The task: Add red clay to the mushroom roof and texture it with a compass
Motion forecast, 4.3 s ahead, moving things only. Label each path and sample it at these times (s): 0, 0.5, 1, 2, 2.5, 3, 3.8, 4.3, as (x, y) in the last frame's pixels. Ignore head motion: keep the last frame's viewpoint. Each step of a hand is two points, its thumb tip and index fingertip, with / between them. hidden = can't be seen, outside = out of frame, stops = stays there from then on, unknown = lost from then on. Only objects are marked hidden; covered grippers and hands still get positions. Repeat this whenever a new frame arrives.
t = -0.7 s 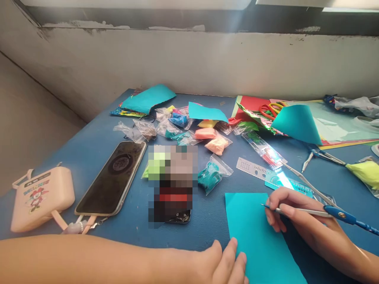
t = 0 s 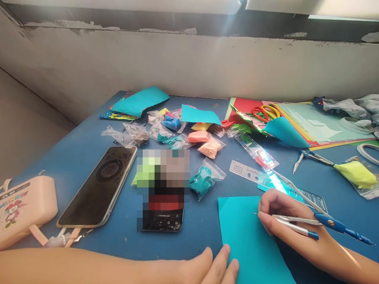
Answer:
blue and silver drawing compass: (313, 222) (316, 221) (317, 222) (307, 219) (309, 220) (314, 245) (322, 244) (319, 250)
right hand: (256, 211)/(265, 221) (262, 209)/(266, 222) (261, 209)/(263, 218) (257, 216)/(262, 213) (257, 219)/(257, 216) (263, 222)/(266, 233) (264, 217)/(269, 226) (263, 220)/(269, 234)

